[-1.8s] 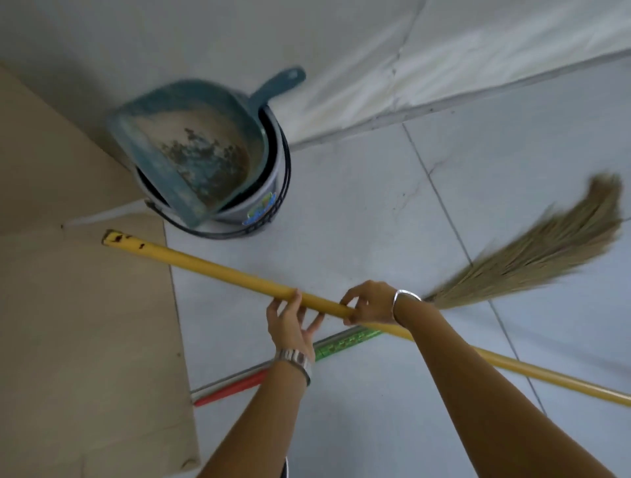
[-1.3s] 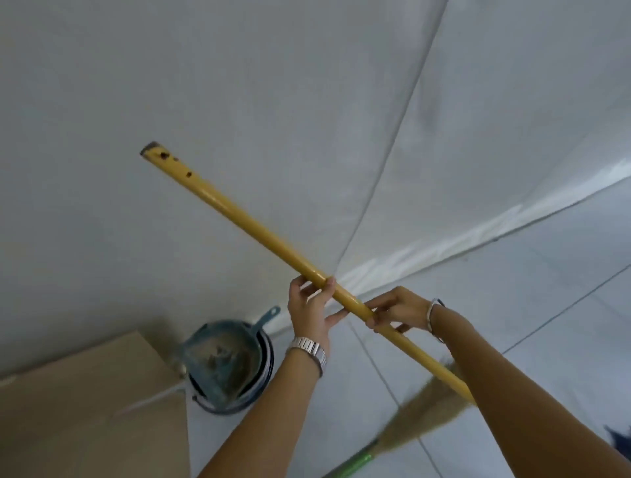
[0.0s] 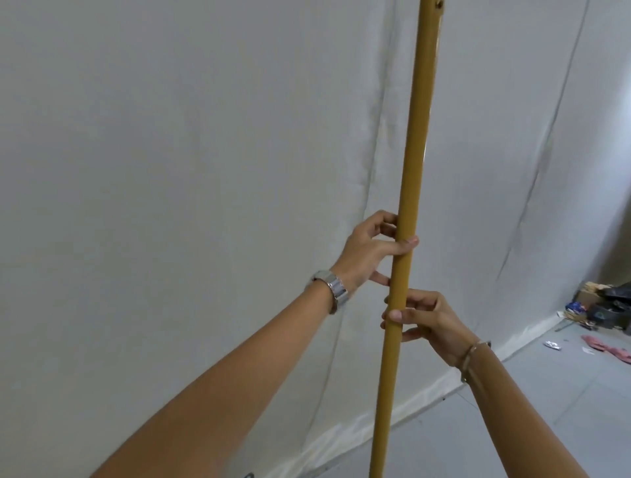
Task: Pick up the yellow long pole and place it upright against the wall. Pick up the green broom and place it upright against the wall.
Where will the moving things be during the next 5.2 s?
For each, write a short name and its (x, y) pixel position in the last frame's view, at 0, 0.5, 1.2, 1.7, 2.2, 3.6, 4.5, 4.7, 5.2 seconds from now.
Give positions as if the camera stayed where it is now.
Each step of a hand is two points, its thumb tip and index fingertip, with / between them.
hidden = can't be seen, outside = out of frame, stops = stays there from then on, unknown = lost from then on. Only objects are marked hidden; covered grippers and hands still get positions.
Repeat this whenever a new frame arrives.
yellow long-pole mop with blue head: (385, 404) (119, 379) outside outside outside outside stops
left hand: (416, 238)/(406, 228) (143, 164)/(145, 155) outside outside outside outside (273, 463)/(260, 439) outside outside
right hand: (390, 318)/(381, 304) (112, 269)/(121, 257) outside outside outside (20, 262)/(55, 235) (297, 450)/(308, 423) outside/(303, 472) outside

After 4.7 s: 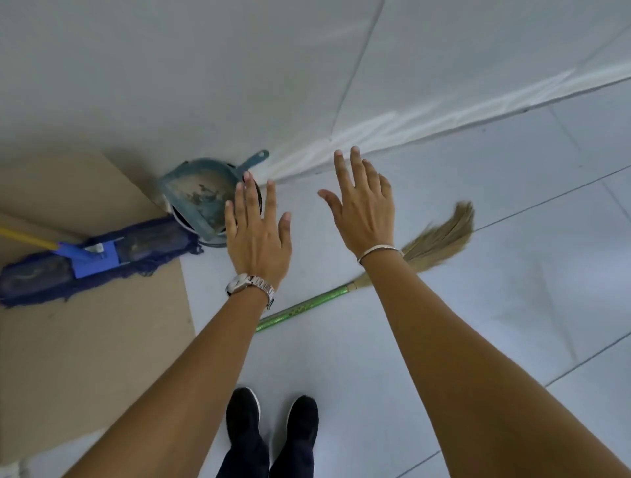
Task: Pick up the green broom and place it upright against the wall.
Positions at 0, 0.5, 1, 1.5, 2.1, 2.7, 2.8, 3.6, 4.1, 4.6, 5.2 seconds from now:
green and red handled straw broom: (350, 287) (350, 287) (351, 288) (344, 272) (293, 227) outside hidden hidden hidden outside outside
left hand: (286, 210)/(268, 178) (257, 313)/(234, 308) (249, 322)/(246, 325) (226, 277)/(213, 278) (146, 51)/(106, 14) unknown
right hand: (323, 189)/(342, 151) (285, 307)/(286, 282) (275, 322)/(271, 308) (266, 280)/(261, 273) (221, 158)/(219, 138) unknown

